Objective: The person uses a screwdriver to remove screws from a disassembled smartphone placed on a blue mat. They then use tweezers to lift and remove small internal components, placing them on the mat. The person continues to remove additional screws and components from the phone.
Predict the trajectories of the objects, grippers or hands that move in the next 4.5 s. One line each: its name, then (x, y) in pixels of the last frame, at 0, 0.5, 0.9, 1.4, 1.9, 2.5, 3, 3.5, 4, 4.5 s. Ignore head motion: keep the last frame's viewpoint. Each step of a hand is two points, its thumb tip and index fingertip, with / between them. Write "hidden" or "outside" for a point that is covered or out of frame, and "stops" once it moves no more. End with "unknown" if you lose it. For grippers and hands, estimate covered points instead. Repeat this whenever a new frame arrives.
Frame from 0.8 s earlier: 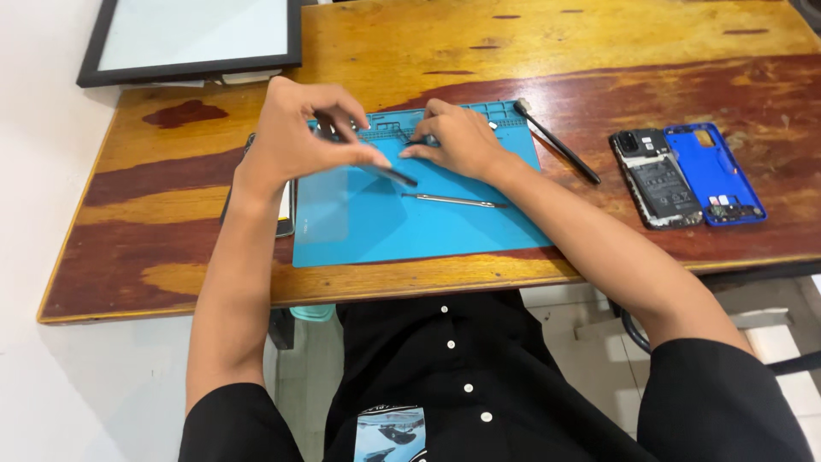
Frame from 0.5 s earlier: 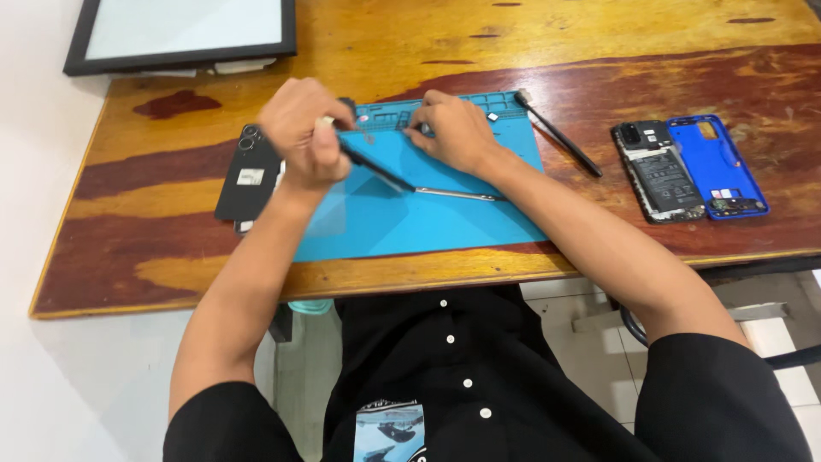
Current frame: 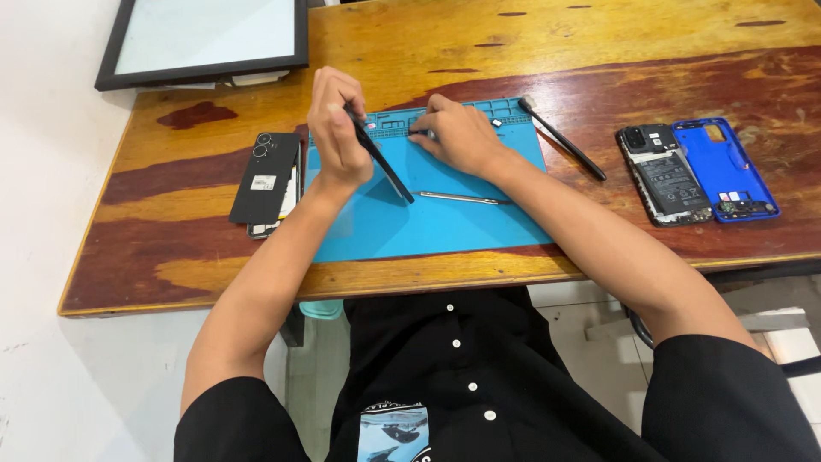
black smartphone: (380, 157) (372, 139) (393, 141) (396, 141) (399, 143) (399, 137) (398, 143) (398, 145) (398, 143) (378, 139)
screwdriver with silver cap: hidden (450, 120) (465, 135) (467, 138) (469, 139) (466, 139) (469, 141) (472, 138) (471, 138) (461, 147)
small black SIM tray: (414, 132) (408, 99) (409, 114) (410, 115) (411, 114) (412, 109) (409, 119) (413, 120) (415, 117) (409, 133)
left hand: (335, 107)/(354, 113) (321, 86)/(345, 79) (378, 96)/(376, 90) (381, 96)/(377, 92) (396, 102)/(390, 94) (394, 96)/(387, 86) (395, 106)/(394, 92) (398, 110)/(398, 92) (397, 108)/(396, 91) (347, 80)/(362, 93)
right hand: (414, 141)/(415, 132) (421, 106)/(422, 102) (424, 119)/(426, 113) (424, 120)/(428, 117) (426, 120)/(427, 115) (426, 117)/(418, 104) (422, 127)/(425, 128) (425, 127)/(429, 127) (429, 120)/(434, 122) (415, 147)/(423, 138)

